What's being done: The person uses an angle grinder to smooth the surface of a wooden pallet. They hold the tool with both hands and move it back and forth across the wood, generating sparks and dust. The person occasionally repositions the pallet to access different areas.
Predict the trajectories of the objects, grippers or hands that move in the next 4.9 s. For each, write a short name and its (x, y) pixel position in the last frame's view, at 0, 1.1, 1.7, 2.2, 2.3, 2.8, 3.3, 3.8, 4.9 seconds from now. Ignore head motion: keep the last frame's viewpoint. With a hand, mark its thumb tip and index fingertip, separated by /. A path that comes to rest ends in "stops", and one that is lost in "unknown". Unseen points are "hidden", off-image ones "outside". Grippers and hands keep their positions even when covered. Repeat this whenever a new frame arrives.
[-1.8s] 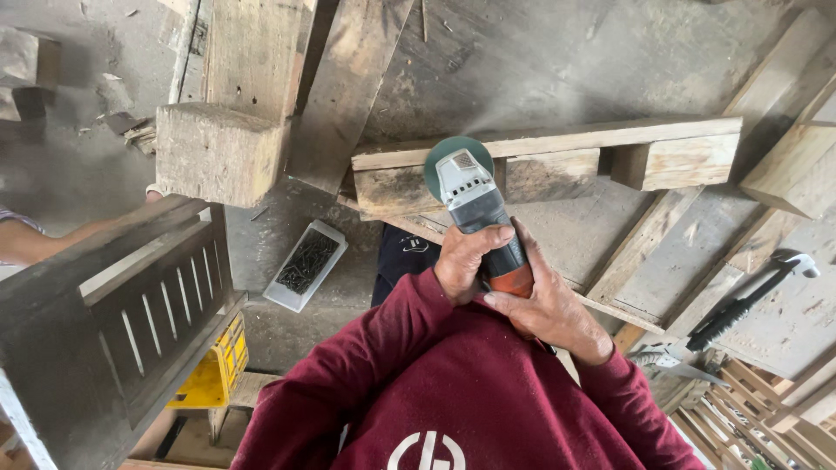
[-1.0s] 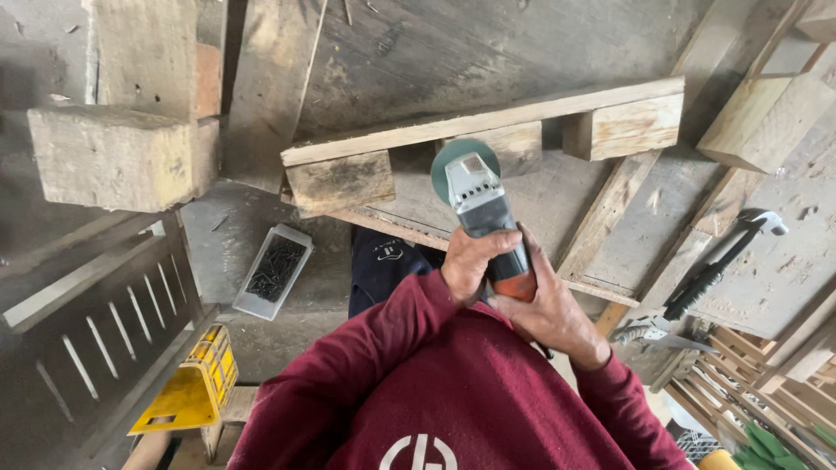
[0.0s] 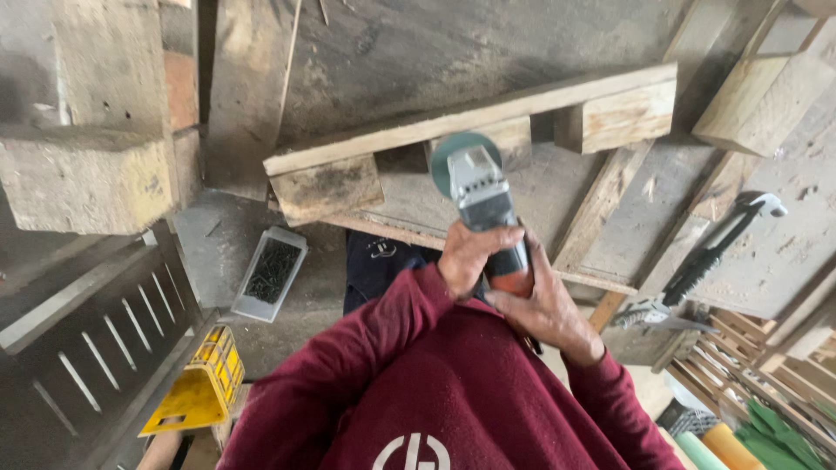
angle grinder with green disc: (486, 211) (496, 243) (551, 240) (511, 256) (495, 262) (513, 254) (557, 241) (511, 236) (559, 238)
left hand: (515, 243)/(517, 235) (526, 267)/(523, 254) (581, 266)/(578, 254) (543, 283)/(538, 270) (527, 287)/(521, 274) (544, 279)/(537, 265) (587, 268)/(581, 254) (543, 262)/(535, 251) (599, 259)/(590, 251)
right hand: (487, 303)/(516, 233) (501, 323)/(534, 248) (543, 317)/(581, 250) (511, 333)/(544, 261) (498, 341)/(528, 263) (517, 331)/(548, 256) (551, 319)/(585, 250) (515, 323)/(550, 247) (553, 317)/(584, 252)

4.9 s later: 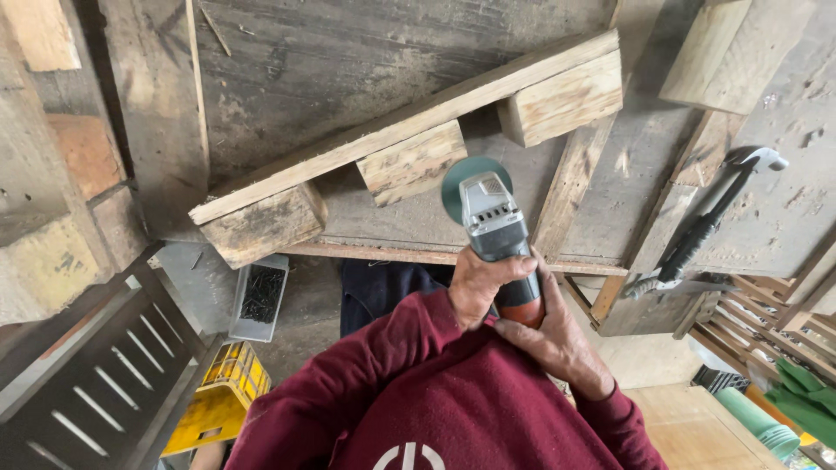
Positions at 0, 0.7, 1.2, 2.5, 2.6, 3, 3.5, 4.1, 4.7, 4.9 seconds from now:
angle grinder with green disc: (498, 238) (497, 223) (485, 220) (427, 251) (427, 220) (438, 238) (481, 246) (481, 227) (505, 233) (522, 230)
left hand: (534, 261)/(531, 248) (531, 239)/(527, 228) (515, 249)/(512, 237) (452, 261)/(453, 248) (457, 264)/(462, 256) (471, 265)/(473, 255) (507, 276)/(507, 266) (513, 265)/(511, 256) (533, 259)/(531, 247) (547, 262)/(546, 245)
right hand: (498, 323)/(532, 246) (501, 308)/(528, 237) (491, 310)/(519, 227) (439, 332)/(465, 253) (442, 320)/(467, 259) (452, 329)/(475, 255) (479, 337)/(500, 264) (484, 323)/(512, 247) (498, 316)/(535, 243) (504, 310)/(545, 249)

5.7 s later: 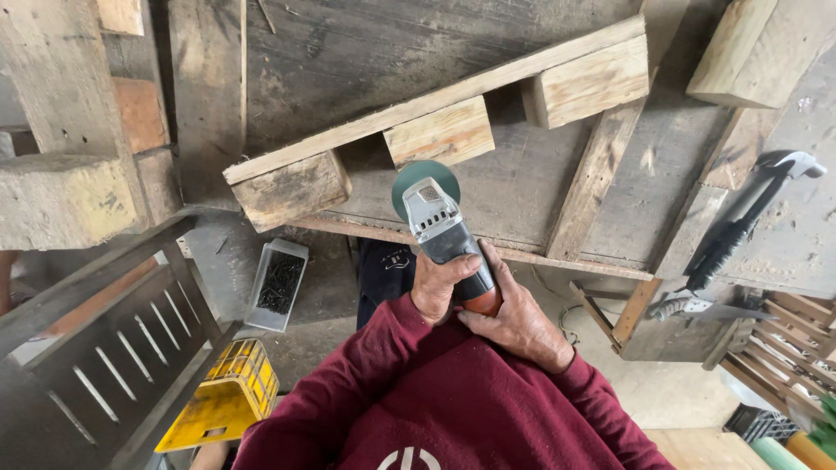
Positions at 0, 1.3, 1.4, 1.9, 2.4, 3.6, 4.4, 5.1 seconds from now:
angle grinder with green disc: (445, 239) (444, 216) (441, 217) (472, 216) (515, 184) (284, 233) (306, 237) (345, 227)
left hand: (475, 262)/(469, 243) (470, 237)/(470, 228) (465, 238)/(466, 229) (494, 237)/(497, 225) (540, 209)/(541, 202) (300, 240)/(309, 225) (319, 247)/(327, 233) (366, 240)/(373, 228)
right hand: (462, 316)/(487, 238) (457, 298)/(487, 217) (454, 300)/(484, 218) (477, 296)/(512, 219) (506, 269)/(541, 208) (330, 304)/(321, 216) (347, 310)/(350, 228) (372, 307)/(380, 225)

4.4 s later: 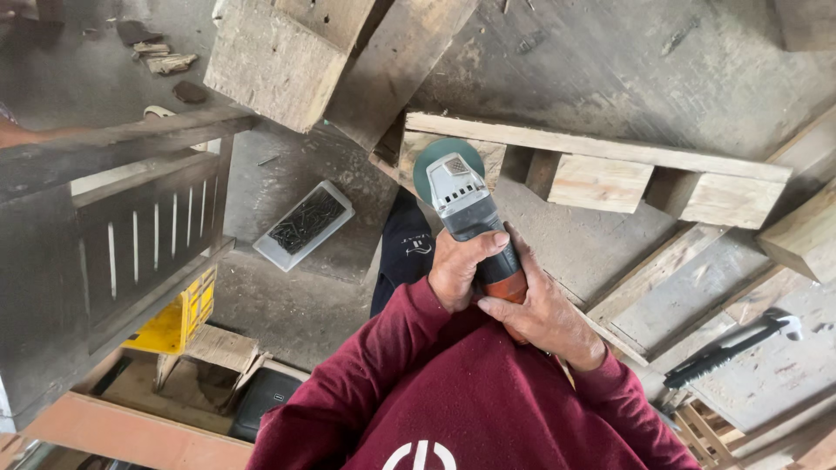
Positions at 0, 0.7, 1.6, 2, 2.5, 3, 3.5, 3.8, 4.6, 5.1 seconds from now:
angle grinder with green disc: (472, 218) (517, 227) (493, 214) (505, 223) (520, 219) (516, 241) (462, 248) (491, 253) (470, 248) (476, 226)
left hand: (500, 236)/(498, 224) (547, 251)/(546, 241) (525, 251)/(525, 245) (536, 251)/(536, 244) (550, 258)/(547, 250) (548, 255)/(544, 242) (488, 272)/(491, 258) (519, 278)/(520, 265) (494, 271)/(496, 258) (495, 249)/(499, 228)
right hand: (480, 304)/(509, 228) (515, 312)/(542, 239) (505, 312)/(526, 254) (510, 317)/(531, 253) (523, 315)/(540, 253) (517, 321)/(542, 257) (480, 333)/(504, 252) (496, 333)/(525, 262) (482, 331)/(511, 254) (481, 307)/(514, 226)

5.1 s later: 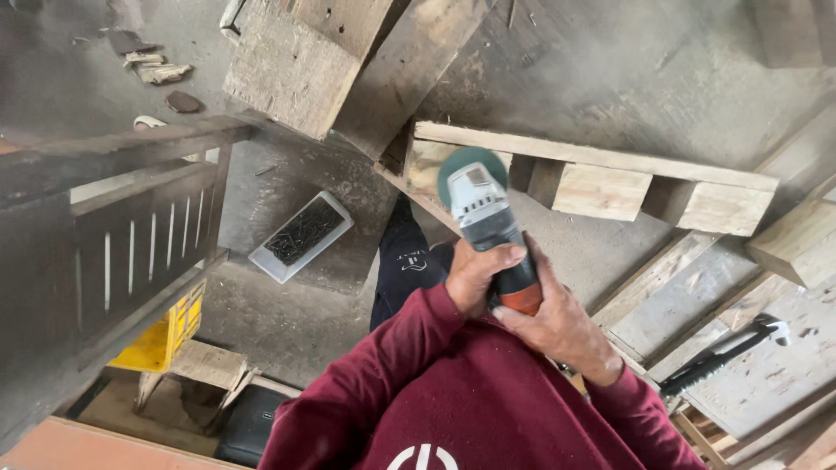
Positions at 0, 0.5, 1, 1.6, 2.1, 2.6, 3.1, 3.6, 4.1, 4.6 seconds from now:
angle grinder with green disc: (491, 228) (459, 214) (464, 236) (465, 258) (515, 262) (505, 239) (503, 243) (502, 200) (466, 187) (593, 215)
left hand: (512, 251)/(513, 231) (491, 234)/(492, 216) (489, 253)/(492, 237) (490, 268)/(488, 244) (542, 281)/(542, 267) (538, 274)/(536, 261) (539, 249)/(537, 236) (536, 233)/(536, 231) (492, 203)/(493, 197) (620, 246)/(616, 237)
right hand: (495, 310)/(528, 230) (483, 301)/(506, 216) (483, 316)/(503, 233) (483, 335)/(506, 248) (514, 335)/(549, 261) (510, 332)/(528, 273) (506, 320)/(535, 242) (507, 301)/(530, 240) (484, 279)/(510, 197) (575, 298)/(609, 240)

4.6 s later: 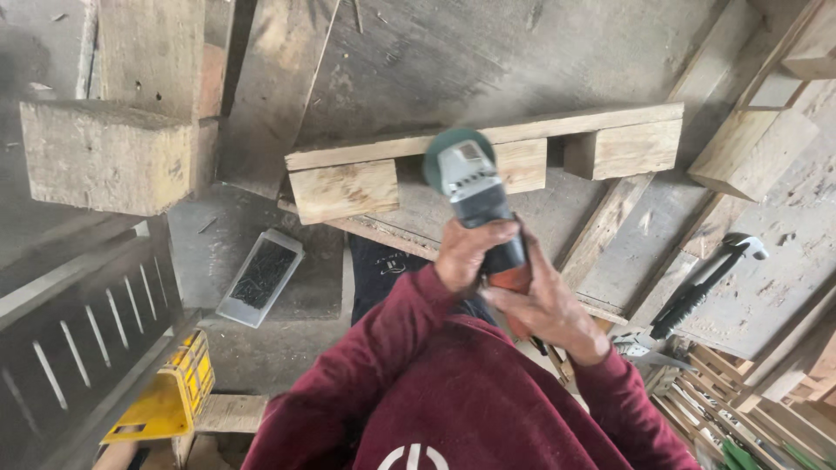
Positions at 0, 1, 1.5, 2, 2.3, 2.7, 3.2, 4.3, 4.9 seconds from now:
angle grinder with green disc: (481, 205) (456, 261) (448, 263) (560, 263) (621, 283) (706, 276) (706, 249) (707, 242) (710, 208)
wooden pallet plank with three blocks: (500, 151) (500, 151) (500, 151) (500, 151) (500, 151) (522, 91) (530, 63) outside (503, 38)
left hand: (510, 230)/(511, 219) (486, 287)/(481, 269) (477, 285)/(476, 268) (576, 304)/(569, 274) (544, 223)/(522, 193) (538, 150)/(547, 43) (543, 121)/outside outside (357, 123)/(310, 101)
right hand: (484, 293)/(507, 223) (466, 342)/(482, 265) (456, 342)/(483, 263) (528, 296)/(553, 266) (586, 303)/(605, 280) (675, 301)/(689, 270) (678, 275)/(688, 243) (690, 262)/(686, 238) (683, 238)/(689, 209)

